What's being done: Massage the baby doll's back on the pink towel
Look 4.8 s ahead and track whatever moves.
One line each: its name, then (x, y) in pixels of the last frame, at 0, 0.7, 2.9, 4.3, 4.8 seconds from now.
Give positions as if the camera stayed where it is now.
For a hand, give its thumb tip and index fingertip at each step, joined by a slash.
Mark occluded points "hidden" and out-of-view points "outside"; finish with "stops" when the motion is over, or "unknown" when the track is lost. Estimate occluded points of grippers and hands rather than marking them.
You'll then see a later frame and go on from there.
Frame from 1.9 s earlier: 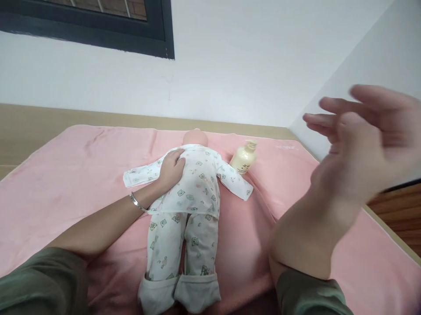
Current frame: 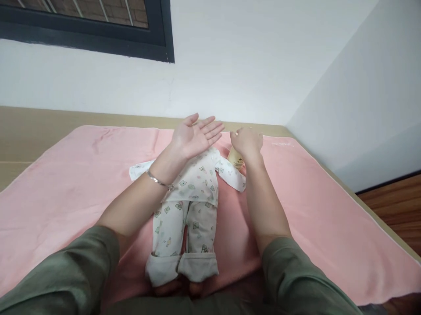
left hand: (200, 114)/(218, 115) (127, 99)/(166, 94) (141, 123)/(204, 121) unknown
right hand: (235, 130)/(236, 137) (233, 137)/(238, 126) (181, 156)/(186, 103) (144, 204)/(110, 161) (170, 168)/(175, 127)

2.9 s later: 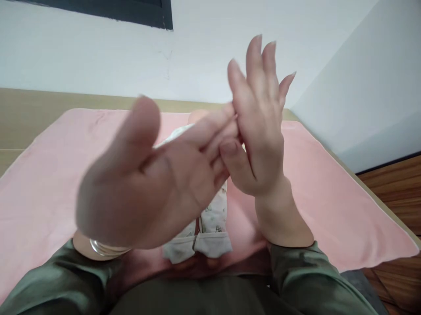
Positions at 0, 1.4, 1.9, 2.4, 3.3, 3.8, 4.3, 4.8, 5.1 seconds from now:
baby doll in white patterned pajamas: (205, 197) (205, 197) (205, 197) (205, 197) (205, 197) (205, 197) (198, 175) stops
right hand: (212, 134)/(210, 70) (176, 189)/(127, 142) (192, 150)/(192, 103) (195, 151)/(176, 109) (121, 263)/(86, 223) (214, 124)/(212, 111) (203, 135)/(205, 126) (199, 137)/(203, 127) (187, 149)/(180, 140)

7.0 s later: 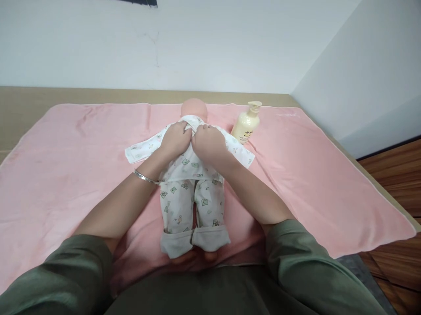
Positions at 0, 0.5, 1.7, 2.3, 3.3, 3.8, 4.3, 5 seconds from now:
right hand: (197, 133)/(199, 134) (198, 129)/(201, 134) (196, 128)/(201, 128) (200, 133)/(200, 142) (196, 126)/(201, 132) (199, 126)/(203, 133) (199, 126)/(202, 131) (196, 128)/(200, 125)

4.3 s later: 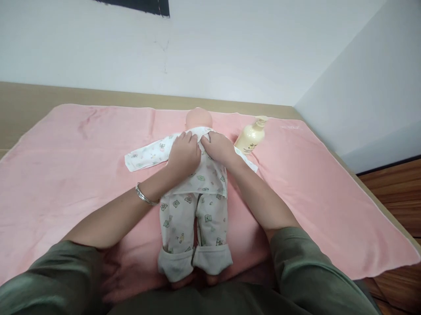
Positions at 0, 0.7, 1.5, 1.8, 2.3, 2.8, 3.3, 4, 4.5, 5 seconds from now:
left hand: (195, 143)/(195, 140) (194, 141)/(196, 142) (192, 137)/(193, 139) (192, 137)/(192, 141) (193, 141)/(195, 142) (193, 140)/(195, 136) (193, 139)/(195, 141) (191, 141)/(192, 132) (190, 139)/(191, 132) (193, 139)/(194, 138)
right hand: (203, 136)/(205, 140) (200, 138)/(204, 134) (198, 140)/(202, 132) (198, 141)/(202, 138) (199, 139)/(204, 135) (200, 136)/(204, 135) (200, 135)/(205, 134) (200, 140)/(205, 132) (197, 140)/(203, 131) (199, 141)/(204, 141)

